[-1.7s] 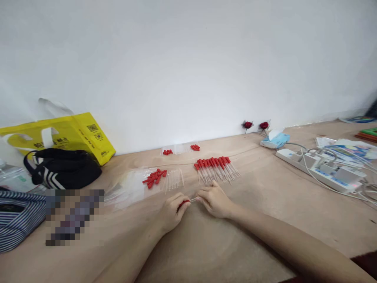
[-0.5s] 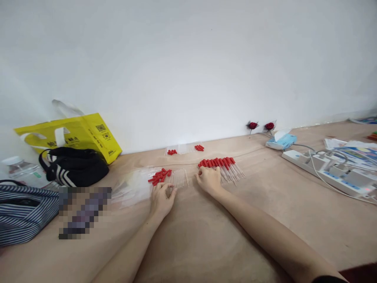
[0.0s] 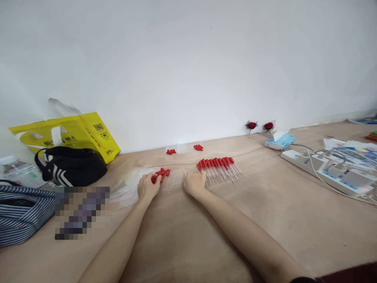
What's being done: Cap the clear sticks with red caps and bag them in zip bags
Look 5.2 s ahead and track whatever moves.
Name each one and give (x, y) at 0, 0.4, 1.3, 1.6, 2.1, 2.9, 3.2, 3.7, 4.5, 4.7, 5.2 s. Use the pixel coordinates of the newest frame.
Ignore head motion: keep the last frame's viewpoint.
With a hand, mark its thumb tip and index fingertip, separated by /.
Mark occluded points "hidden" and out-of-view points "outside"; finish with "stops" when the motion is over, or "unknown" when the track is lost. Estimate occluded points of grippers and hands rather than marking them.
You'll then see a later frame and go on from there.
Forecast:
red cap: (154, 180) (154, 179) (189, 201) (188, 197) (186, 198) (191, 206) (191, 207) (191, 201) (213, 165) hidden hidden
clear stick: (186, 177) (189, 174) (202, 193) (201, 196) (199, 199) (202, 203) (202, 204) (203, 201) hidden hidden hidden
left hand: (159, 176)/(157, 177) (159, 175)/(159, 175) (189, 200)/(193, 199) (189, 198)/(193, 199) (189, 199)/(192, 200) (195, 206)/(196, 210) (195, 207)/(197, 212) (191, 204)/(194, 195) (185, 206)/(189, 196) (186, 203)/(188, 198) (165, 171)/(167, 168)
right hand: (188, 179)/(189, 181) (197, 181)/(194, 179) (210, 195)/(208, 197) (208, 198)/(205, 199) (205, 205)/(201, 204) (207, 203)/(204, 204) (205, 204)/(205, 206) (205, 200)/(203, 201) (214, 168)/(215, 170) (199, 175)/(200, 177) (182, 178)/(185, 178)

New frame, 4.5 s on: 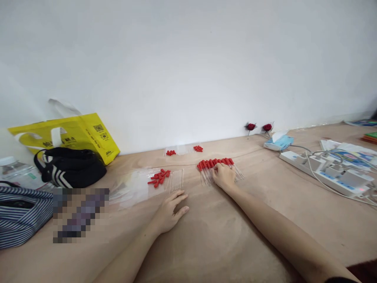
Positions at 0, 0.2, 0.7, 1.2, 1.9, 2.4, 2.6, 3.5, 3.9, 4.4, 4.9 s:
clear zip bag: (153, 183) (153, 183) (153, 182) (163, 190) stops
pile of red caps: (159, 178) (159, 178) (162, 174) (173, 184) stops
red cap: hidden hidden hidden hidden hidden (175, 178) (189, 199) (191, 200) (191, 202) (193, 207) (193, 210)
clear stick: hidden hidden (182, 177) (191, 179) (206, 190) (207, 189) (214, 186) (207, 195) (205, 201) (205, 206) (205, 207)
left hand: (186, 207)/(189, 197) (186, 204)/(188, 199) (165, 172)/(166, 169) (178, 181)/(178, 177) (176, 186)/(175, 185) (180, 176)/(182, 175) (192, 200)/(194, 197) (195, 201)/(198, 199) (196, 203)/(198, 200) (196, 208)/(199, 210) (198, 210)/(200, 214)
right hand: (214, 169)/(215, 171) (199, 175)/(200, 178) (182, 179)/(185, 179) (195, 187)/(196, 188) (216, 196)/(210, 192) (216, 194)/(213, 197) (218, 190)/(215, 192) (212, 198)/(210, 199) (210, 205)/(207, 205) (209, 208)/(209, 211) (210, 206)/(207, 209)

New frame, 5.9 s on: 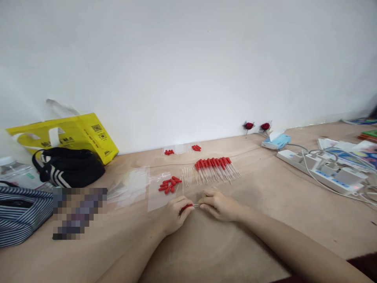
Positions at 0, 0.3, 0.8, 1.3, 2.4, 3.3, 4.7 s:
red cap: (187, 207) (198, 177) (222, 167) hidden hidden hidden hidden
clear stick: (199, 204) (209, 184) hidden hidden hidden hidden hidden
red cap: hidden hidden hidden (173, 189) (185, 203) (188, 200) (188, 208)
clear stick: hidden hidden hidden hidden (192, 176) (200, 199) (199, 205)
left hand: (193, 207)/(194, 212) (184, 196)/(179, 184) (184, 199)/(185, 201) (177, 189)/(178, 191) (187, 204)/(190, 201) (189, 202)/(192, 201) (193, 208)/(193, 212)
right hand: (201, 209)/(199, 209) (212, 186)/(210, 189) (221, 168)/(221, 169) (209, 173)/(210, 176) (197, 174)/(199, 174) (207, 202)/(197, 198) (205, 205)/(200, 205)

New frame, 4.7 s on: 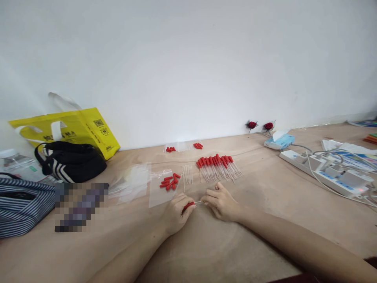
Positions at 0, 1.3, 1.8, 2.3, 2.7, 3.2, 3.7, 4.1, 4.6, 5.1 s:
red cap: (189, 205) (189, 203) (189, 204) (192, 167) stops
clear stick: (200, 202) (200, 205) (202, 205) (194, 175) hidden hidden hidden hidden hidden hidden
red cap: hidden hidden hidden hidden (164, 184) (165, 186) (178, 188) (187, 197) (187, 196) (187, 199)
clear stick: hidden hidden hidden hidden hidden (183, 176) (203, 189) (205, 190) (200, 194) (200, 199)
left hand: (194, 205)/(194, 209) (181, 191)/(182, 190) (178, 189)/(175, 198) (170, 187)/(171, 186) (166, 185)/(169, 182) (170, 187)/(169, 187) (177, 189)/(179, 186) (190, 199)/(191, 198) (191, 198)/(192, 196) (191, 199)/(192, 201)
right hand: (206, 203)/(201, 202) (199, 204)/(197, 196) (204, 203)/(207, 203) (197, 172)/(197, 170) (190, 177)/(191, 176) (184, 182)/(185, 183) (211, 190)/(210, 193) (213, 193)/(209, 195) (207, 200)/(206, 202) (205, 204)/(207, 208)

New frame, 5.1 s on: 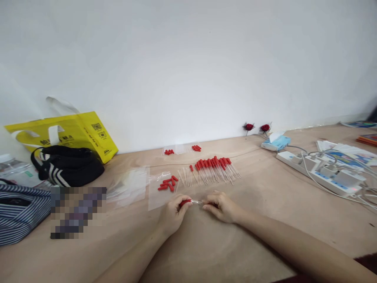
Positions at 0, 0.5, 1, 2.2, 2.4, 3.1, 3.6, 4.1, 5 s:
red cap: (186, 202) (189, 208) (189, 210) (195, 169) stops
clear stick: (199, 202) (201, 206) (200, 207) (197, 176) hidden hidden hidden hidden hidden
red cap: hidden hidden hidden hidden hidden (171, 186) (166, 189) (189, 199) (186, 197)
clear stick: hidden hidden hidden hidden hidden (175, 183) (193, 195) (204, 188) (199, 198)
left hand: (190, 202)/(191, 203) (194, 209)/(195, 211) (195, 209)/(195, 214) (168, 188)/(168, 191) (169, 189)/(164, 194) (170, 189)/(172, 185) (169, 188)/(169, 190) (187, 200)/(192, 198) (189, 198)/(192, 197)
right hand: (204, 206)/(206, 211) (207, 206)/(206, 210) (205, 207)/(206, 212) (199, 177)/(198, 175) (197, 175)/(198, 175) (175, 188)/(180, 187) (200, 199)/(201, 195) (212, 192)/(204, 190) (204, 201)/(200, 201)

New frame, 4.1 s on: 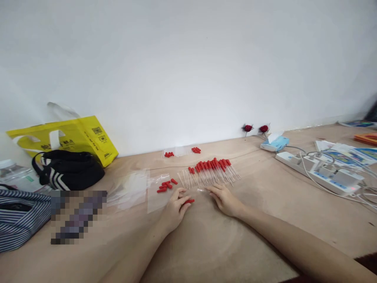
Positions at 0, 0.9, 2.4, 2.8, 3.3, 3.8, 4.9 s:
red cap: (190, 201) (187, 199) (188, 204) (186, 196) (195, 171) (195, 170) hidden
clear stick: (204, 190) (199, 200) (197, 202) (198, 201) (198, 178) hidden hidden
red cap: hidden hidden hidden hidden (163, 190) (163, 189) (188, 199)
clear stick: hidden hidden hidden hidden hidden (196, 179) (202, 190)
left hand: (188, 202)/(193, 200) (190, 200)/(193, 199) (192, 204)/(193, 209) (186, 202)/(186, 190) (167, 190)/(166, 186) (167, 191)/(166, 185) (185, 200)/(185, 199)
right hand: (212, 194)/(205, 192) (205, 204)/(201, 203) (200, 203)/(198, 205) (202, 203)/(197, 200) (200, 180)/(199, 177) (198, 179)/(199, 178) (207, 191)/(208, 192)

